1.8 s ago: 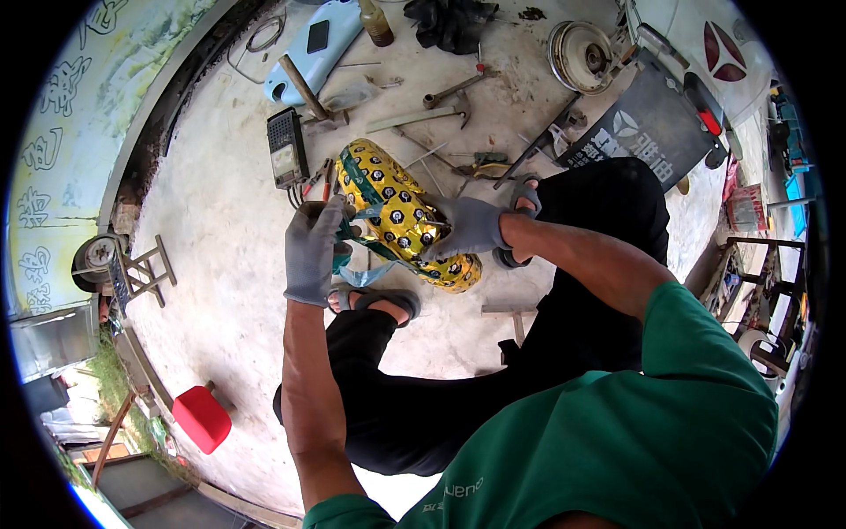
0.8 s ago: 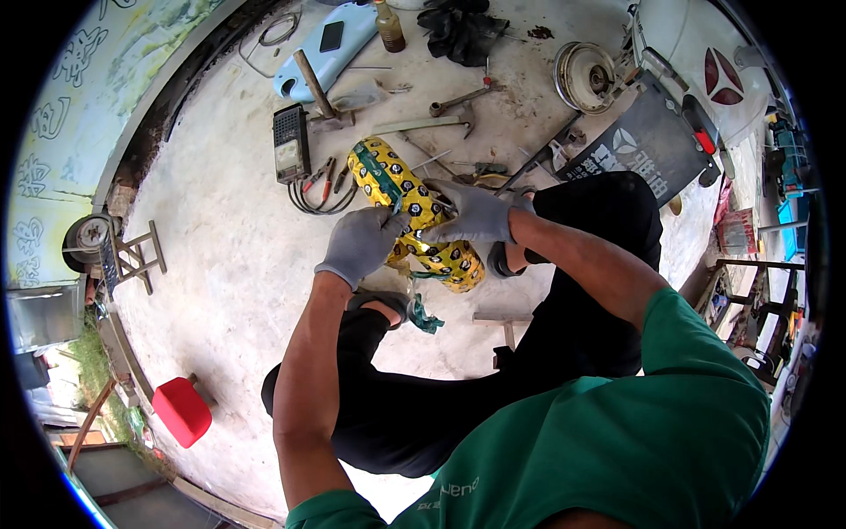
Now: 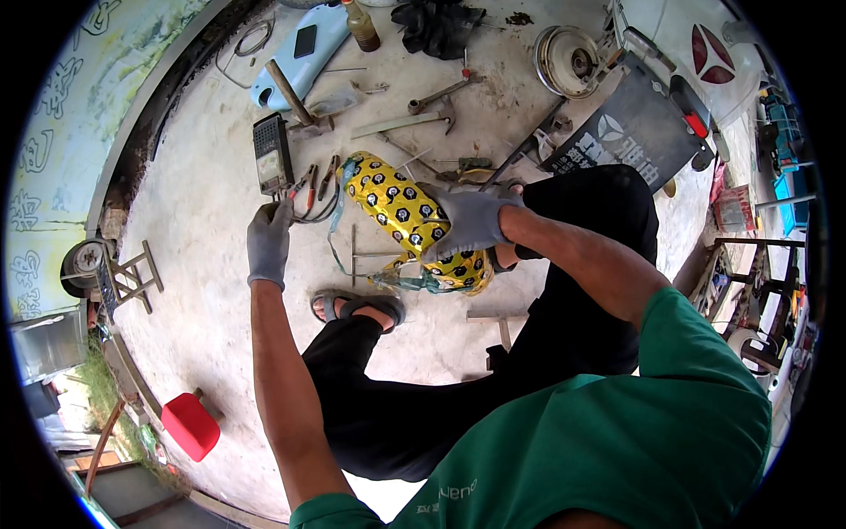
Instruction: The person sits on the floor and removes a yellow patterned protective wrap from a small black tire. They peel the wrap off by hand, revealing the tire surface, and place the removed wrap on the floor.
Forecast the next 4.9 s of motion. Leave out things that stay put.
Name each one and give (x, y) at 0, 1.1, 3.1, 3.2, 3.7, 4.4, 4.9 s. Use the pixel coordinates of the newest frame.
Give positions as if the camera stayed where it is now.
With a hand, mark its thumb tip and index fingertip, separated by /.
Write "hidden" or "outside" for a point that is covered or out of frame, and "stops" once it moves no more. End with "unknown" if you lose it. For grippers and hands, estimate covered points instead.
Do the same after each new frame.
small black tire: (414, 222) (422, 212) (410, 197) (407, 206) (420, 198) (422, 194) (418, 200)
yellow patterned wrap: (400, 212) (417, 202) (405, 187) (401, 201) (420, 198) (422, 194) (418, 191)
green tape strip: (364, 259) (352, 240) (442, 285) (420, 297) (250, 240) (297, 297) (297, 297)
left hand: (286, 201)/(287, 207) (242, 225)/(234, 225) (450, 289)/(463, 302) (471, 335)/(476, 349) (225, 284)/(252, 267) (392, 246)/(355, 187) (443, 239)/(393, 184)
right hand: (429, 263)/(423, 199) (420, 225)/(421, 189) (391, 206)/(403, 168) (387, 205)/(400, 163) (404, 167)/(404, 157) (407, 163)/(410, 157) (411, 167)/(411, 173)

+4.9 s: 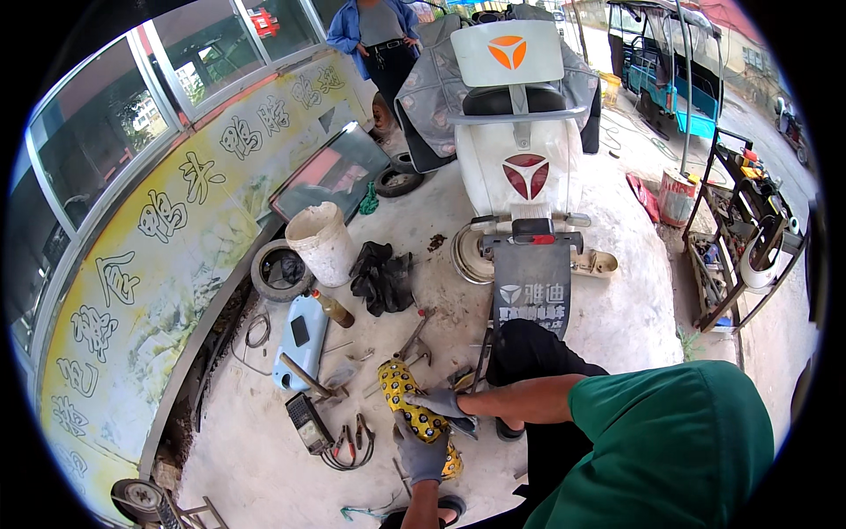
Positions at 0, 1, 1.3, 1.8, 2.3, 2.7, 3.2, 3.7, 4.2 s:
small black tire: (419, 417) (424, 421) (422, 424) (420, 424) (419, 421) (419, 423) (429, 444) (429, 449) (433, 443)
yellow patterned wrap: (416, 411) (418, 414) (417, 422) (401, 437) (401, 433) (415, 424) (423, 443) (423, 451) (425, 444)
left hand: (446, 433)/(395, 413) (435, 432)/(402, 418) (410, 445)/(405, 434) (346, 449)/(355, 440) (302, 457)/(305, 447) (399, 441)/(409, 440) (387, 443)/(405, 433) (396, 454)/(409, 443) (409, 449)/(414, 441)
right hand: (404, 398)/(410, 402) (411, 405)/(415, 409) (412, 407)/(417, 412) (412, 406)/(416, 403) (414, 408)/(420, 414) (412, 401)/(415, 414) (410, 412)/(416, 425) (425, 422)/(425, 427) (424, 417)/(418, 430)

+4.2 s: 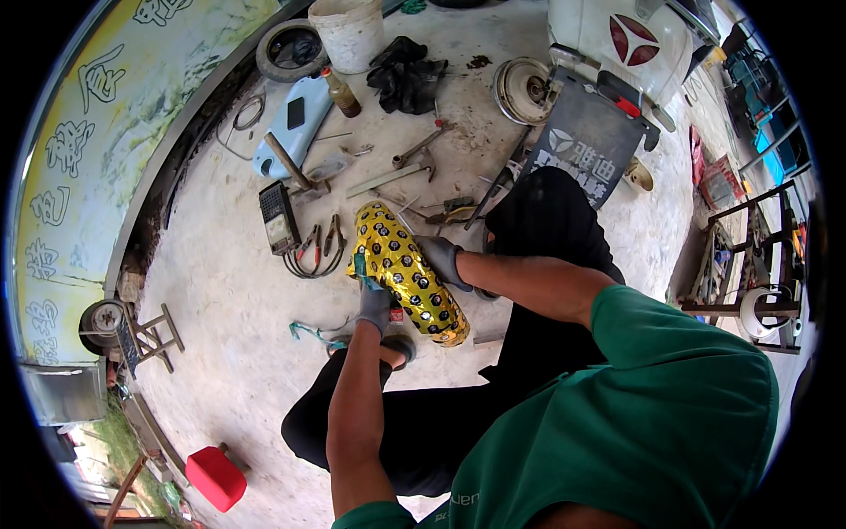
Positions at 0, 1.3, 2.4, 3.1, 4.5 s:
small black tire: (410, 274) (447, 275) (435, 283) (413, 295) (418, 286)
yellow patterned wrap: (400, 271) (413, 254) (368, 259) (389, 282) (384, 267)
left hand: (380, 273)/(388, 264) (368, 247)/(371, 234) (335, 246)/(348, 234) (345, 240)/(342, 230) (335, 240)/(342, 232)
right hand: (409, 239)/(397, 253) (402, 226)/(388, 207) (314, 212)/(296, 217) (367, 251)/(368, 243) (381, 222)/(376, 223)

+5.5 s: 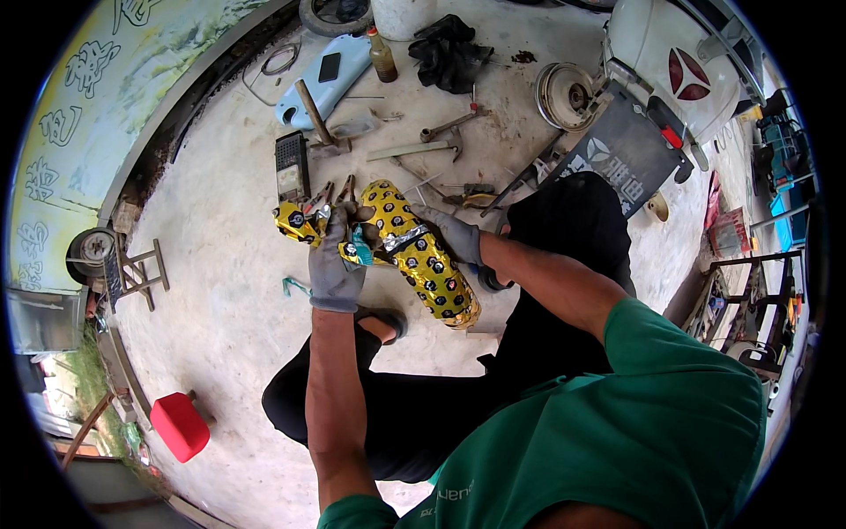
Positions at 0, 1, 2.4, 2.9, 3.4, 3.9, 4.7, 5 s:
small black tire: (418, 255) (429, 254) (421, 261) (428, 275) (431, 257) (432, 259) (444, 255) (439, 259)
yellow patterned wrap: (393, 245) (427, 251) (413, 259) (400, 247) (399, 235) (432, 261) (421, 239) (419, 239)
left hand: (340, 216)/(351, 212) (435, 267)/(430, 246) (368, 223)/(358, 206) (398, 226)/(383, 209) (351, 220)/(360, 209) (424, 274)/(417, 260) (409, 264)/(392, 261) (368, 219)/(372, 214)
right hand: (414, 209)/(395, 226) (426, 218)/(412, 244) (404, 172)/(395, 185) (398, 181)/(376, 194) (412, 202)/(419, 198) (434, 209)/(419, 228) (419, 172)/(402, 186) (408, 175)/(393, 194)

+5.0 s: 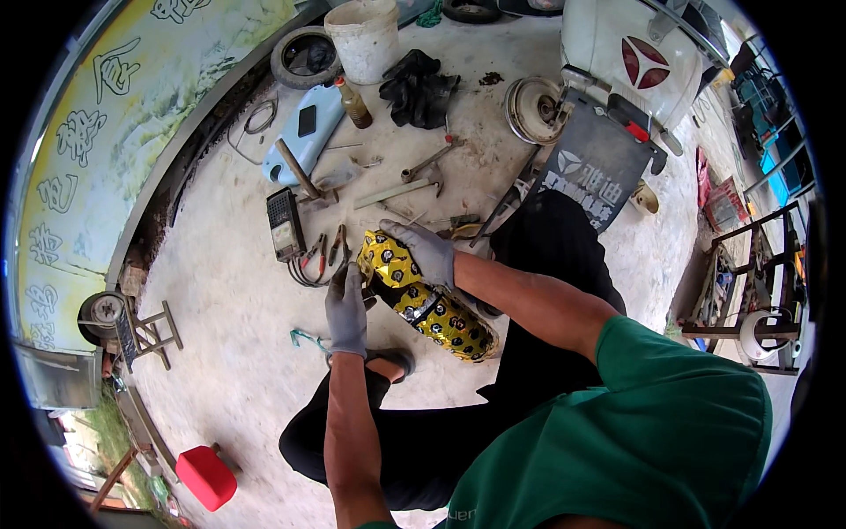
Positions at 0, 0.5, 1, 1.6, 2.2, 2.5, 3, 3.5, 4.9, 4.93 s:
small black tire: (426, 298) (443, 313) (440, 296) (437, 307) (459, 302) (448, 308) (448, 324) (439, 308) (436, 321) (436, 318)
yellow patterned wrap: (406, 280) (410, 295) (411, 291) (437, 318) (423, 280) (427, 295) (401, 292) (445, 329) (375, 268) (377, 276)
left hand: (356, 269)/(359, 263) (373, 267)/(363, 256) (379, 291)/(367, 281) (414, 311)/(415, 293) (399, 297)/(397, 286) (388, 268)/(379, 256) (370, 273)/(364, 263) (418, 306)/(414, 291) (376, 275)/(368, 272) (378, 280)/(369, 279)
right hand: (385, 222)/(374, 243) (381, 235)/(369, 244) (412, 239)/(417, 240) (408, 268)/(401, 286) (396, 222)/(394, 233) (394, 231)/(393, 229) (398, 231)/(392, 220) (416, 280)/(406, 284) (410, 237)/(418, 227) (419, 238)/(427, 235)

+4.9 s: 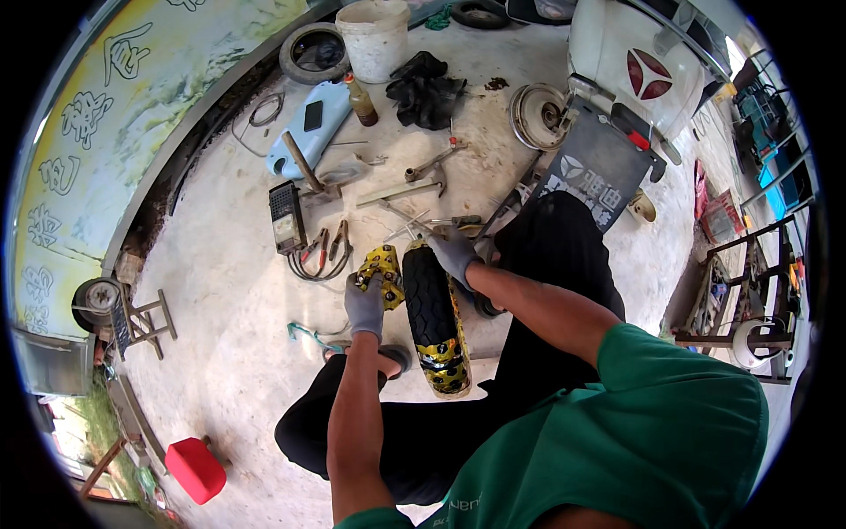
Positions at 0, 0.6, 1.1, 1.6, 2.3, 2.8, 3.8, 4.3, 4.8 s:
small black tire: (435, 316) (412, 283) (407, 286) (414, 277) (417, 276) (415, 278) (411, 282) (408, 275) (426, 283)
yellow patterned wrap: (378, 274) (381, 245) (388, 270) (388, 261) (377, 255) (372, 262) (388, 256) (388, 234) (384, 245)
left hand: (379, 277)/(369, 276) (406, 288)/(398, 274) (421, 315)/(419, 298) (385, 289)/(383, 293) (390, 269)/(382, 254) (362, 276)/(360, 262) (416, 292)/(411, 279) (379, 278)/(387, 268) (402, 262)/(374, 242)
right hand: (421, 236)/(429, 235) (419, 234)/(399, 254) (411, 263)/(403, 285) (398, 206)/(382, 221) (403, 222)/(396, 211) (404, 267)/(412, 236) (418, 260)/(410, 274) (418, 201)/(418, 206) (387, 228)/(380, 229)

